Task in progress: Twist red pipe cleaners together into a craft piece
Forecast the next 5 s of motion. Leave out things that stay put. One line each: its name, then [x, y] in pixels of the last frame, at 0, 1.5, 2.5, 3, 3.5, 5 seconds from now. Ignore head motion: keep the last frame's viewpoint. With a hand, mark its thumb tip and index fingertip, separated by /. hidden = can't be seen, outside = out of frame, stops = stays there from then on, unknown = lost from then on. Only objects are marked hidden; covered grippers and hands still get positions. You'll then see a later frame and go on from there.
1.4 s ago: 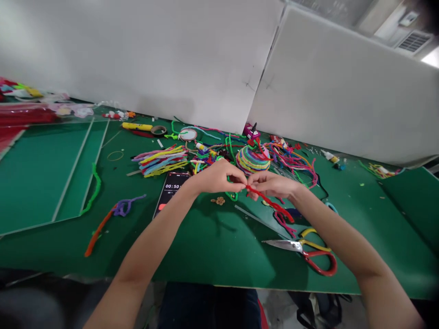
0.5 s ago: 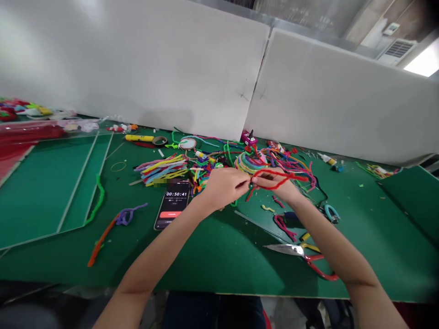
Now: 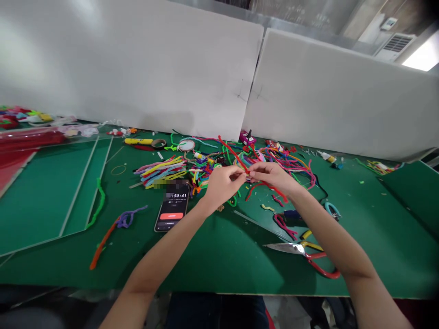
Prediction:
red pipe cleaner bunch: [248, 173] [225, 166] [227, 168] [229, 164] [225, 164] [232, 160]
left hand: [245, 176]/[247, 179] [223, 155]/[222, 160] [226, 162]/[228, 160] [231, 157]/[232, 158] [221, 155]/[223, 152] [184, 130]/[189, 131]
right hand: [249, 174]/[247, 174] [223, 178]/[221, 178] [232, 176]/[232, 179] [231, 176]/[231, 180] [231, 174]/[227, 179] [242, 171]/[239, 175]

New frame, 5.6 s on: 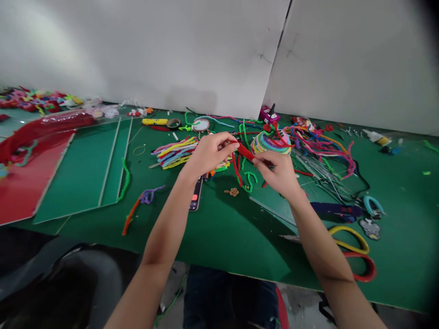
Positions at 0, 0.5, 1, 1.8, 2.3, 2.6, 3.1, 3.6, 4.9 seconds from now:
red pipe cleaner bunch: [245, 153] [243, 152] [244, 152] [241, 160] [251, 155] [250, 154] [252, 150] [246, 164] [248, 143]
left hand: [238, 146]/[238, 147] [239, 141]/[239, 146] [240, 140]/[237, 147] [236, 158]/[243, 150] [249, 151]/[250, 155] [247, 149]/[240, 163] [249, 146]/[240, 158] [248, 168]/[250, 169] [252, 146]/[248, 161]
right hand: [255, 160]/[251, 165] [247, 161]/[245, 166] [243, 161]/[243, 170] [249, 163]/[251, 174] [257, 157]/[255, 166] [260, 158]/[259, 167] [259, 154]/[257, 164] [256, 166]/[253, 174] [257, 152]/[254, 163]

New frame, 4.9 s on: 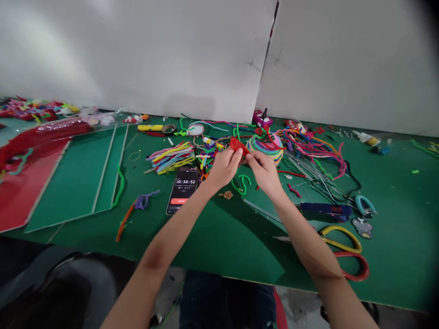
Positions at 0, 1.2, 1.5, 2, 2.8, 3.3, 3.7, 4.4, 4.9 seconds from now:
red pipe cleaner bunch: [239, 147] [235, 162] [237, 162] [234, 159] [236, 157] [239, 161] [237, 157] [240, 151] [242, 149]
left hand: [242, 149]/[239, 165] [238, 152]/[240, 164] [240, 156]/[231, 167] [244, 157]/[242, 165] [241, 152]/[239, 160] [242, 155]/[242, 159] [240, 154]/[238, 158] [224, 134]/[244, 148] [237, 149]/[242, 148]
right hand: [247, 155]/[245, 166] [242, 165]/[242, 173] [244, 162]/[244, 171] [244, 162]/[243, 170] [249, 159]/[241, 160] [246, 157]/[246, 162] [243, 161]/[240, 163] [252, 154]/[247, 152] [246, 158]/[246, 151]

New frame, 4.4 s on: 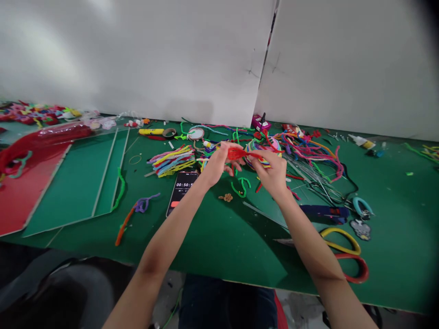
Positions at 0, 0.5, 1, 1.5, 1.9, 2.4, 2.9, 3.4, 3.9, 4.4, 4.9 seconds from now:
red pipe cleaner bunch: [239, 154] [241, 153] [248, 157] [245, 162] [244, 159] [246, 161] [243, 158] [230, 176] [226, 177] [240, 162] [241, 162]
left hand: [225, 138]/[244, 152] [237, 152]/[241, 151] [242, 157]/[247, 151] [243, 165]/[243, 167] [238, 163]/[238, 173] [242, 162]/[245, 165] [240, 161]/[241, 166] [241, 173]/[237, 177] [236, 175]/[233, 181] [234, 160]/[236, 164] [243, 161]/[245, 167]
right hand: [251, 157]/[246, 155] [246, 161]/[246, 154] [249, 158]/[245, 156] [247, 161]/[242, 160] [244, 160]/[241, 158] [248, 161]/[245, 164] [250, 158]/[244, 156] [247, 170]/[245, 169] [243, 168]/[240, 172] [242, 164]/[243, 166] [246, 155]/[246, 157]

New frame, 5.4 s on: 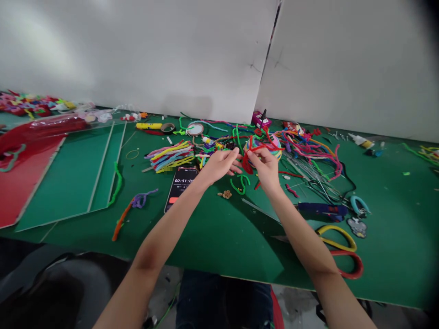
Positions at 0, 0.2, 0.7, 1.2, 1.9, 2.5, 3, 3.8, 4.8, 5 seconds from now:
left hand: [240, 150]/[243, 161] [247, 165]/[246, 163] [239, 158]/[242, 163] [241, 161]/[241, 165] [244, 152]/[244, 169] [249, 156]/[244, 174] [241, 150]/[243, 175] [242, 152]/[242, 176] [245, 168]/[243, 170] [249, 160]/[248, 168]
right hand: [248, 152]/[249, 156] [250, 151]/[251, 153] [244, 156]/[244, 158] [243, 156]/[243, 158] [252, 149]/[254, 161] [255, 147]/[257, 160] [253, 148]/[255, 161] [254, 151]/[259, 163] [250, 153]/[256, 163] [252, 151]/[261, 162]

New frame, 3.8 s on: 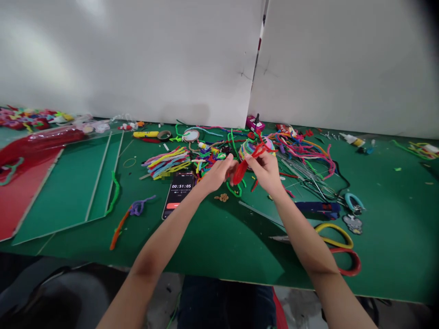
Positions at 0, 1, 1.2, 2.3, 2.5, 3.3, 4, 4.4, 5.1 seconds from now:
red pipe cleaner bunch: [242, 168] [242, 164] [244, 165] [245, 161] [244, 165] [244, 164] [237, 157] [231, 155] [229, 157]
left hand: [235, 156]/[236, 178] [239, 171]/[237, 173] [242, 163]/[242, 170] [244, 165]/[236, 182] [246, 163]/[242, 185] [244, 166]/[238, 189] [237, 159]/[237, 157] [232, 153]/[230, 153] [235, 155]/[230, 161]
right hand: [245, 154]/[251, 165] [242, 156]/[249, 166] [244, 154]/[254, 164] [246, 156]/[250, 168] [246, 156]/[251, 167] [249, 153]/[255, 165] [235, 157]/[240, 173] [235, 160]/[233, 164] [232, 166]/[232, 170]

